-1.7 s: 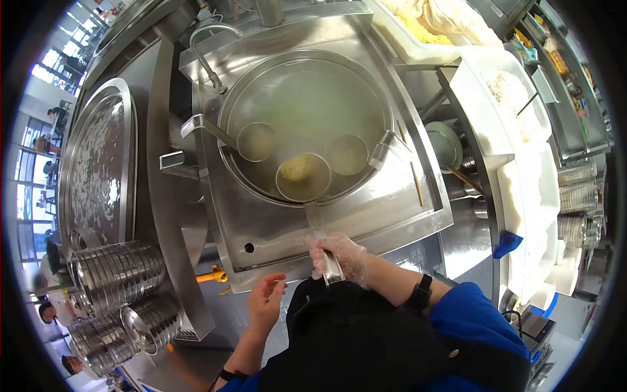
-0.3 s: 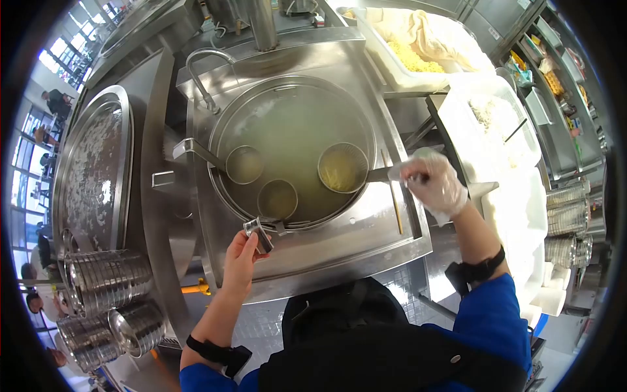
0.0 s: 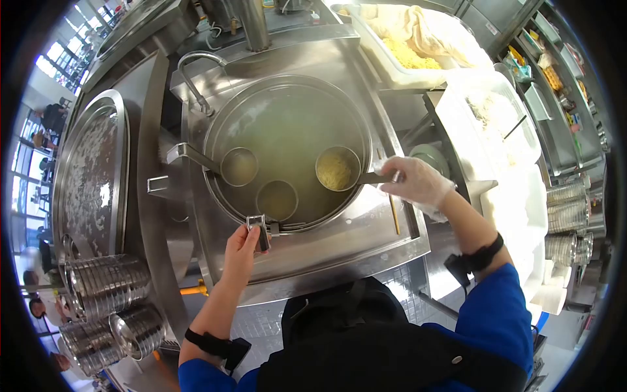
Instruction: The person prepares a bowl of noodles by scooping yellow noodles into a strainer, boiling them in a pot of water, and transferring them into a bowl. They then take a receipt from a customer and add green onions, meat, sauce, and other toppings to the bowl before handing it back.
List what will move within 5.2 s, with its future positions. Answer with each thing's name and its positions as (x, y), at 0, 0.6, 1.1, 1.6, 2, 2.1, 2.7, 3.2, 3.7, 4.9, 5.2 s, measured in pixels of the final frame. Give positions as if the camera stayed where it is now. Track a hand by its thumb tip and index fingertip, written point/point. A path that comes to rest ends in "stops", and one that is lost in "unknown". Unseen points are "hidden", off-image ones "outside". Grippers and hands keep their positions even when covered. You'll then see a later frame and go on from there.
perforated metal noodle strainer: (340, 170) (331, 172) (330, 176) (330, 148) (332, 113) (340, 144) (344, 166) (340, 172) (342, 167) (335, 166) (335, 166)
wooden chopsticks: (394, 213) (394, 213) (394, 213) (394, 213) (394, 213) (394, 213) (394, 213) (394, 213) (394, 213) (303, 188) (292, 198)
portion of yellow noodles: (334, 171) (328, 175) (326, 179) (319, 143) (340, 120) (329, 140) (337, 162) (336, 177) (339, 171) (332, 169) (332, 169)
left hand: (255, 228)/(263, 231) (256, 230)/(265, 229) (245, 244)/(251, 234) (212, 298)/(217, 291) (219, 300)/(224, 294) (221, 300)/(226, 294) (222, 308)/(227, 300) (229, 313)/(233, 306) (270, 289)/(274, 282) (262, 234)/(269, 236) (261, 243)/(268, 242)
right hand: (392, 189)/(385, 176) (361, 172)/(364, 173) (367, 202)/(369, 201) (376, 212)/(380, 216) (384, 209)/(393, 215) (384, 209)/(402, 218) (381, 211)/(390, 215) (383, 180)/(385, 179) (377, 151)/(377, 144) (314, 186)/(314, 196) (292, 191)/(295, 199)

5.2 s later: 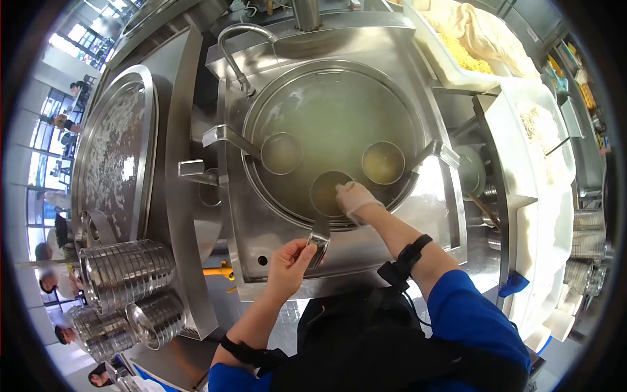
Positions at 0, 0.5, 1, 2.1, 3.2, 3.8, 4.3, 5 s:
perforated metal noodle strainer: (332, 195) (327, 195) (328, 196) (320, 193) (324, 195) stops
wooden chopsticks: (339, 193) (340, 181) (341, 192) (352, 194) (452, 208) (504, 121) (402, 136) (397, 150)
left hand: (311, 246)/(318, 244) (304, 250)/(312, 251) (297, 262)/(303, 260) (308, 259)/(314, 257) (296, 233)/(299, 226) (440, 208)/(433, 193) (450, 160)/(455, 164) (454, 176)/(460, 186)
right hand: (339, 185)/(341, 194) (344, 174)/(341, 181) (347, 180)/(348, 188) (368, 181)/(360, 192) (459, 207)/(450, 212) (536, 114)/(516, 131) (399, 132)/(402, 137) (395, 146)/(393, 147)

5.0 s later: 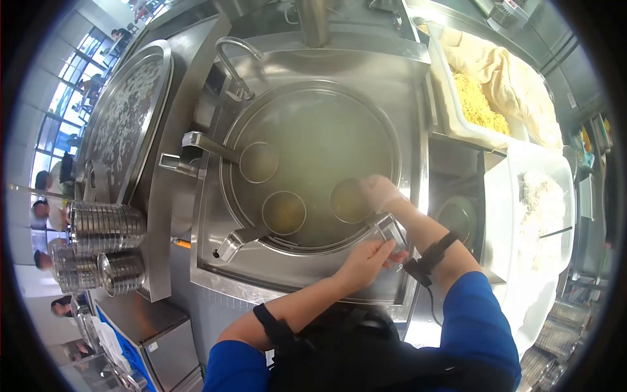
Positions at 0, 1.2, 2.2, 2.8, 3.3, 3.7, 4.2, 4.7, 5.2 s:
perforated metal noodle strainer: (353, 202) (349, 204) (360, 193) (363, 204) (370, 204) (366, 207) (334, 151) (331, 151) (403, 147)
wooden chopsticks: (361, 192) (398, 259) hidden hidden hidden hidden hidden hidden hidden
stainless steel serving bowl: hidden (82, 223) (82, 223) (77, 221) (74, 216) (128, 282) (303, 312) (309, 338) (318, 339)
portion of yellow noodles: (348, 204) (345, 205) (355, 189) (359, 194) (363, 190) (359, 194) (344, 240) (327, 284) (338, 272)
left hand: (393, 243)/(401, 253) (380, 286)/(379, 286) (192, 300)/(194, 291) (75, 240)/(80, 245) (71, 234)/(71, 235) (121, 313)/(115, 288) (261, 346)/(267, 308) (254, 364)/(268, 328) (264, 372)/(264, 321)
right hand: (362, 187)/(362, 186) (407, 277)/(400, 270) (364, 280)/(356, 272) (344, 305)/(348, 325) (336, 313)/(339, 332) (346, 315)/(351, 335) (367, 366)/(367, 362) (374, 371)/(375, 361) (378, 388)/(375, 379)

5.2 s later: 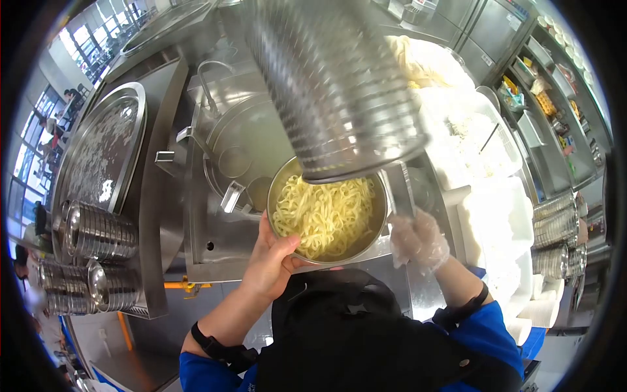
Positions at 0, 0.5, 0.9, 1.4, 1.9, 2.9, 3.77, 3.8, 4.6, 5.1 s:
perforated metal noodle strainer: (338, 93) (385, 78) (418, 148) (402, 192) hidden hidden hidden hidden hidden hidden
stainless steel serving bowl: (328, 208) (339, 198) (309, 217) (308, 247) (284, 294) outside outside outside outside hidden
portion of yellow noodles: (323, 213) (336, 200) (310, 219) (305, 247) (280, 297) outside outside outside outside hidden
left hand: (295, 235)/(281, 205) (309, 223)/(301, 194) (282, 243)/(276, 215) (286, 284)/(269, 254) (274, 335)/(250, 307) outside outside outside unknown
right hand: (397, 220)/(391, 224) (413, 220)/(406, 225) (470, 148)/(466, 143) (400, 183)/(401, 177) (333, 241)/(332, 235) outside (94, 377)/(93, 373) (92, 375)/(92, 371) (55, 335)/(58, 332) (54, 335)/(57, 335)

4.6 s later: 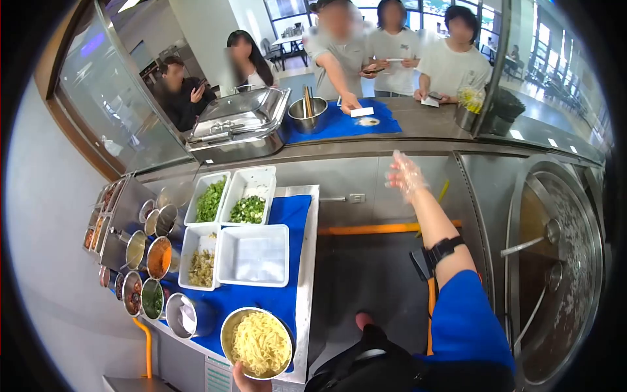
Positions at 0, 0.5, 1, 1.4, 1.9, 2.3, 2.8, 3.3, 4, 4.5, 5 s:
stainless steel serving bowl: (257, 343) (255, 319) (253, 318) (249, 339) outside outside outside (151, 372) (119, 333) (121, 337) (122, 343)
portion of yellow noodles: (260, 343) (259, 320) (256, 319) (251, 339) outside outside outside (152, 372) (119, 333) (122, 337) (122, 342)
white paper receipt: (362, 112) (357, 118) (365, 120) (305, 198) outside outside outside (142, 308) (159, 307) (170, 311) (170, 311)
left hand: (240, 361)/(243, 344) (242, 345)/(241, 329) (240, 339)/(243, 326) (236, 362)/(239, 343) outside outside outside (143, 383)/(149, 375) (105, 335)/(118, 334) (108, 341)/(120, 339) (112, 349)/(121, 346)
right hand: (394, 155)/(394, 159) (362, 114)/(361, 121) (369, 124)/(370, 124) (325, 177)/(320, 173) outside/(223, 391) outside outside (143, 298)/(144, 295) (160, 301)/(162, 301) (139, 305)/(138, 300) (157, 306)/(159, 304)

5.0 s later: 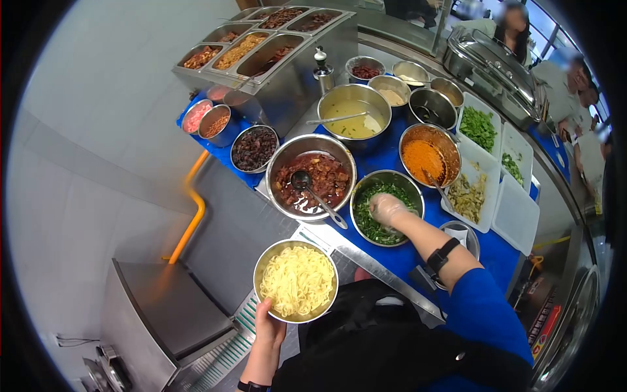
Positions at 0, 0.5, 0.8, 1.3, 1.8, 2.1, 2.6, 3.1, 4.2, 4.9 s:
stainless steel serving bowl: (296, 281) (292, 263) (222, 258) (207, 224) (221, 193) (229, 188) (230, 187) (232, 186) (215, 169) (215, 166)
portion of yellow noodles: (297, 281) (284, 267) (218, 265) (207, 225) (221, 193) (228, 188) (231, 187) (233, 185) (213, 170) (213, 168)
pinch of chopped green onions: (377, 211) (284, 257) (199, 251) (205, 226) (219, 195) (227, 189) (228, 188) (230, 186) (213, 171) (213, 175)
small metal ladle: (315, 196) (315, 196) (315, 196) (310, 191) (318, 164) (283, 137) (268, 152) (265, 151) (242, 141) (257, 138)
scoop of dark braised topping: hidden hidden hidden hidden hidden hidden hidden (245, 134) (216, 125) (219, 160)
left hand: (269, 299)/(278, 281) (268, 280)/(268, 261) (205, 273)/(207, 254) (183, 230)/(198, 224) (199, 190)/(213, 182) (211, 177)/(225, 166) (215, 177)/(230, 164) (216, 176)/(230, 164) (197, 168)/(207, 164) (193, 171)/(206, 164)
right hand: (377, 217)/(374, 212) (293, 268)/(281, 256) (208, 272)/(187, 255) (310, 205)/(322, 201) (305, 174)/(308, 165) (271, 158)/(281, 146) (252, 158)/(260, 154) (253, 150)/(256, 157) (225, 142)/(228, 146) (245, 151)/(249, 141)

